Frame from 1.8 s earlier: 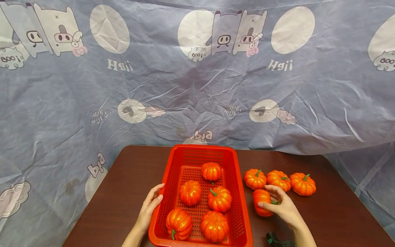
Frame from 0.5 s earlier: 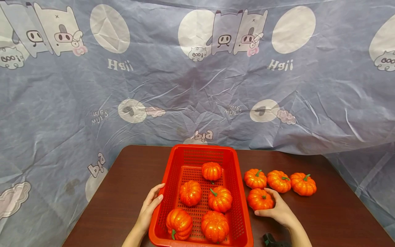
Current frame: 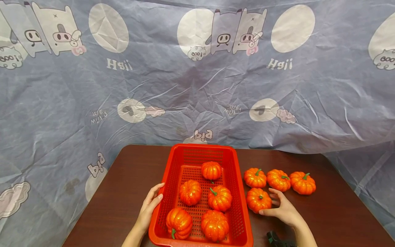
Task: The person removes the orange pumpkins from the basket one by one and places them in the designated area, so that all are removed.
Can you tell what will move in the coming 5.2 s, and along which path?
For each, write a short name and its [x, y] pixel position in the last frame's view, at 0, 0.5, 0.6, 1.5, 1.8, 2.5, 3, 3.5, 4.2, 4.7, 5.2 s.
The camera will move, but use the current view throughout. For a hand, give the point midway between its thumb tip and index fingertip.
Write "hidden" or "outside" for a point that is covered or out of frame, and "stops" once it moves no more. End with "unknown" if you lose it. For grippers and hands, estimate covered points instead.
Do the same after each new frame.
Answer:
small orange pumpkin: [191, 192] [191, 192] [191, 192] [191, 192] [191, 192] [191, 192] [191, 192] [190, 191] [191, 191] [190, 179] [202, 167]
right hand: [270, 199] [278, 191] [278, 186] [241, 155] [220, 156] [195, 164] [189, 177] [191, 187] [194, 188] [195, 175] [209, 163]

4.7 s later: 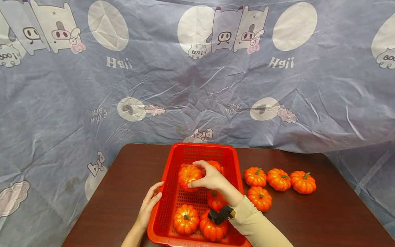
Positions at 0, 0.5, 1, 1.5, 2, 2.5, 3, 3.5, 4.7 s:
small orange pumpkin: [190, 178] [202, 166] [232, 162] [268, 171] [293, 182] [300, 186] [301, 193] [297, 196] [290, 203]
right hand: [195, 174] [210, 162] [240, 160] [278, 172] [304, 180] [312, 185] [315, 189] [308, 195] [299, 203]

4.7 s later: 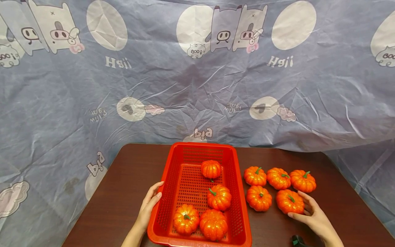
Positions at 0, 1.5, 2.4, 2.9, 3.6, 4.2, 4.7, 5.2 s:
small orange pumpkin: [219, 198] [219, 198] [219, 198] [219, 198] [218, 198] [216, 192] [234, 181] [264, 180]
right hand: [299, 202] [277, 169] [216, 172] [210, 183] [214, 191] [217, 184] [242, 167] [279, 168]

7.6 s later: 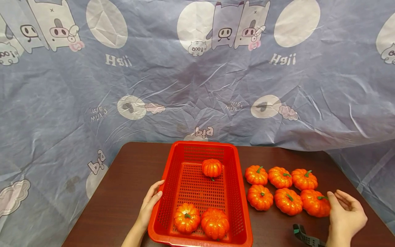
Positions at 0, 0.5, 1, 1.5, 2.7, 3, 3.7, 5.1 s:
small orange pumpkin: [186, 218] [186, 218] [186, 218] [186, 218] [186, 218] [186, 218] [186, 219] [199, 188]
right hand: [337, 191] [316, 176] [274, 163] [224, 170] [190, 205] [191, 211] [193, 219] [210, 179]

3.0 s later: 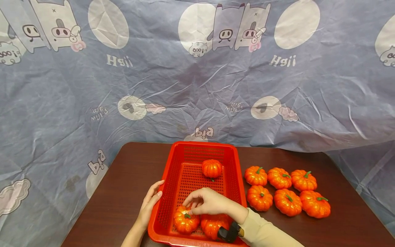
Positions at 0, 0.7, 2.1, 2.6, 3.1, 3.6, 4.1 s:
small orange pumpkin: [186, 219] [185, 220] [199, 188] [226, 188] [257, 203] [274, 226] [274, 232]
right hand: [191, 211] [193, 219] [210, 180] [240, 179] [272, 193] [289, 217] [286, 226]

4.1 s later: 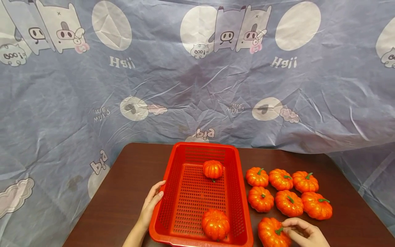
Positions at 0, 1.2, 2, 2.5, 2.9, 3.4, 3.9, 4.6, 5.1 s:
small orange pumpkin: [216, 225] [216, 225] [216, 225] [216, 225] [216, 225] [216, 224] [212, 225] [205, 212] [215, 192]
right hand: [288, 228] [283, 206] [241, 190] [219, 205] [213, 215] [210, 220] [213, 223] [209, 209] [223, 188]

